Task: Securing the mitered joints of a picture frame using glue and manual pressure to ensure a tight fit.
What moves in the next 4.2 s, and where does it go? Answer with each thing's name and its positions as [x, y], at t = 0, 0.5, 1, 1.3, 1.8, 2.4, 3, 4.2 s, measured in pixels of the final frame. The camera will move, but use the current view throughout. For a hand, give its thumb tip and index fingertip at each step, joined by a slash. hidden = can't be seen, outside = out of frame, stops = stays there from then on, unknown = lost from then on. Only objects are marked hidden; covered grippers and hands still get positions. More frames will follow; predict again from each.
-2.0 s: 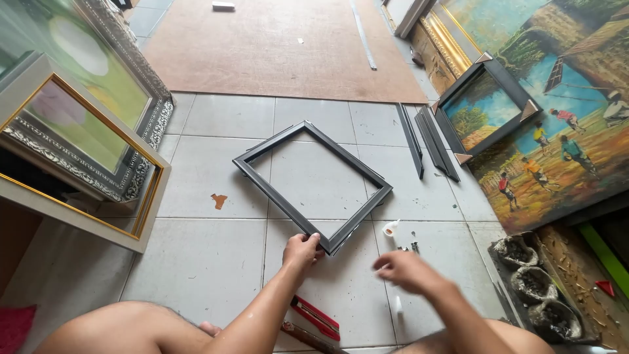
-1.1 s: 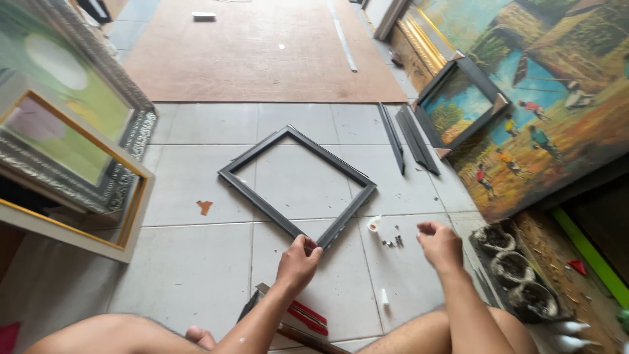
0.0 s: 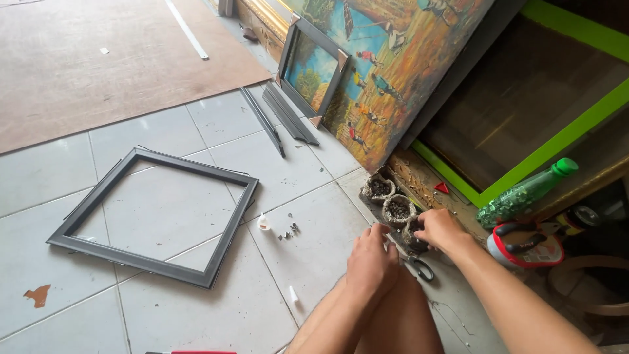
handful of small metal nails: hidden hidden hidden [427, 237] [371, 205] [298, 230] [291, 230] [291, 230]
left hand: [391, 247]/[386, 232] [390, 247]/[382, 240] [386, 243]/[380, 237] [370, 239]/[364, 230] [319, 244]/[298, 239] [316, 251]/[291, 243] [305, 256]/[287, 252] [192, 329]/[196, 289]
right hand: [420, 237]/[418, 230] [419, 236]/[418, 233] [417, 232]/[417, 228] [426, 229]/[424, 225] [373, 207]/[369, 205] [301, 226]/[304, 227] [304, 245]/[310, 242] [209, 267]/[206, 262]

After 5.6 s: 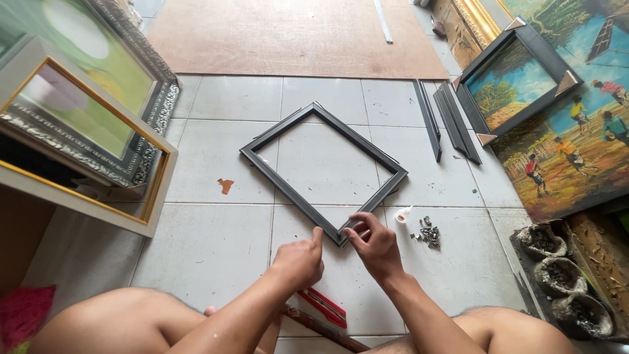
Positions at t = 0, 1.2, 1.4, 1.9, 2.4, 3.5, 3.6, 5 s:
wooden-handled hammer: [316, 325] [370, 232] [363, 239] [349, 231] [347, 227] [346, 226] [346, 229] [346, 238]
left hand: [314, 256]/[313, 231] [325, 265]/[335, 238] [326, 269]/[338, 236] stops
right hand: [344, 233]/[351, 218] [369, 240]/[370, 236] [365, 247]/[362, 220] [357, 245]/[352, 222] [357, 245]/[352, 217] [355, 246]/[355, 223] [355, 245]/[354, 219] [355, 248]/[352, 230]

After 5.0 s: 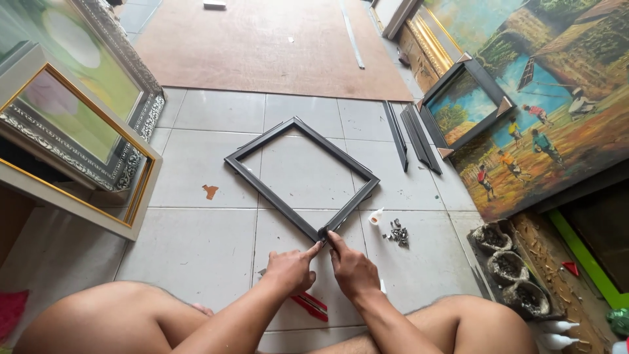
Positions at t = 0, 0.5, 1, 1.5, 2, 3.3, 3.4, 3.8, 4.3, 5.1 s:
wooden-handled hammer: [326, 239] [329, 280] [344, 289] stops
left hand: [309, 273]/[318, 241] [305, 242]/[302, 244] [307, 251]/[309, 245] [307, 252]/[311, 245] [309, 253]/[314, 246] [314, 264]/[318, 243] [313, 264]/[319, 245] [310, 262]/[317, 244] [312, 266]/[318, 245] [313, 269]/[317, 244]
right hand: [334, 249]/[332, 232] [335, 287]/[332, 273] [394, 234]/[391, 234] [394, 234]/[393, 236] [396, 234]/[396, 236] [336, 232]/[328, 225] [333, 233]/[324, 225] [325, 236]/[319, 219] [326, 240]/[321, 218] [326, 234]/[322, 234]

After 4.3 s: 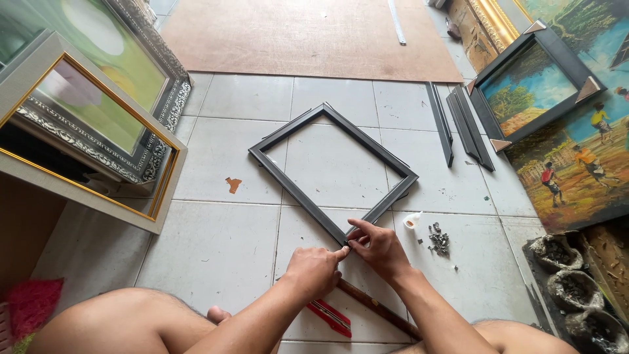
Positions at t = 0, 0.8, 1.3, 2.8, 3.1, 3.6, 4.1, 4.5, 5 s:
wooden-handled hammer: [371, 304] [371, 304] [371, 304] [371, 304] [371, 304] [371, 304] [343, 285] [378, 251] [372, 244]
left hand: [337, 273]/[344, 249] [338, 276]/[344, 248] [337, 275]/[343, 247] [336, 266]/[342, 248] [337, 267]/[342, 248] [336, 268]/[342, 249] [332, 253]/[320, 246] [333, 263]/[336, 236] [333, 276]/[343, 246]
right hand: [353, 244]/[349, 219] [354, 239]/[349, 238] [355, 241]/[353, 240] [350, 243]/[348, 239] [349, 245]/[346, 240] [350, 245]/[347, 239] [346, 292]/[338, 264] [374, 256]/[368, 245] [367, 249]/[373, 227]

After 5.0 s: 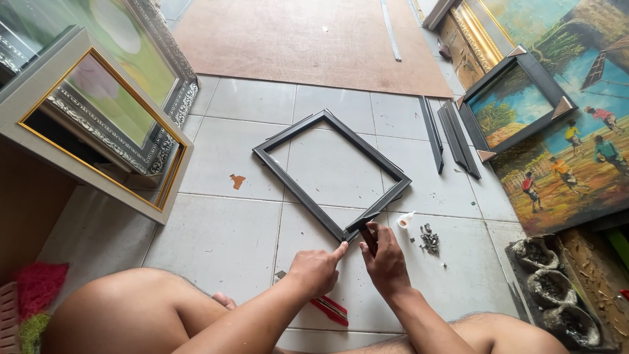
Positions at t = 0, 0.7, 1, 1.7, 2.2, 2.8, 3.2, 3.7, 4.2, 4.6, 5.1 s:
black picture frame: [332, 175] [332, 175] [332, 175] [332, 175] [332, 175] [332, 175] [332, 175] [331, 175] [329, 166] [338, 158] [333, 165]
wooden-handled hammer: [370, 239] [351, 239] [353, 236] [352, 233] [351, 237] [353, 234] [366, 248] [365, 291] stops
left hand: [332, 270]/[341, 243] [330, 276]/[340, 243] [330, 276]/[342, 242] [331, 275]/[343, 242] [330, 277]/[340, 242] [331, 278]/[342, 244] [328, 266]/[333, 240] [326, 231]/[311, 217] [317, 211]/[321, 222] [300, 188]/[305, 198] [266, 166]/[284, 175]
right hand: [364, 245]/[370, 224] [356, 248]/[354, 232] [358, 245]/[358, 229] [359, 243]/[359, 225] [356, 249]/[355, 231] [359, 245]/[359, 229] [358, 251]/[361, 255] [359, 250]/[343, 224] [335, 231]/[324, 208] [390, 200]/[371, 201] [399, 207]/[394, 215]

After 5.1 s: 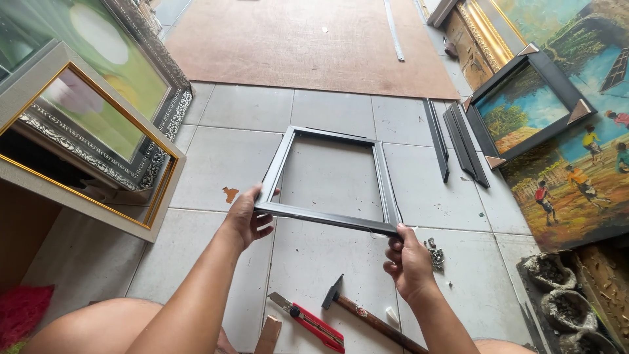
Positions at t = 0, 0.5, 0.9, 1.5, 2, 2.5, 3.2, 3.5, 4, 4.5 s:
black picture frame: [331, 179] [314, 174] [314, 176] [324, 180] [332, 183] [335, 179] [335, 179] [337, 176] [335, 181] [334, 189]
wooden-handled hammer: [370, 319] [370, 319] [356, 317] [358, 323] stops
red utility knife: [313, 325] [313, 325] [312, 333] [307, 338] stops
left hand: [259, 183]/[278, 191] [311, 213]/[321, 222] [303, 214]/[302, 219] [306, 217]/[310, 223] [309, 218]/[311, 225] [343, 253]/[338, 252] [327, 249]/[326, 237] [323, 250]/[327, 254] [334, 237]/[348, 247] [322, 265]/[326, 268]
right hand: [403, 226]/[398, 235] [361, 240]/[349, 274] [341, 264]/[353, 238] [368, 244]/[353, 253] [352, 241]/[341, 251] [365, 232]/[357, 247] [361, 232]/[354, 248] [365, 230]/[359, 245] [361, 233]/[354, 251] [351, 253]/[347, 271]

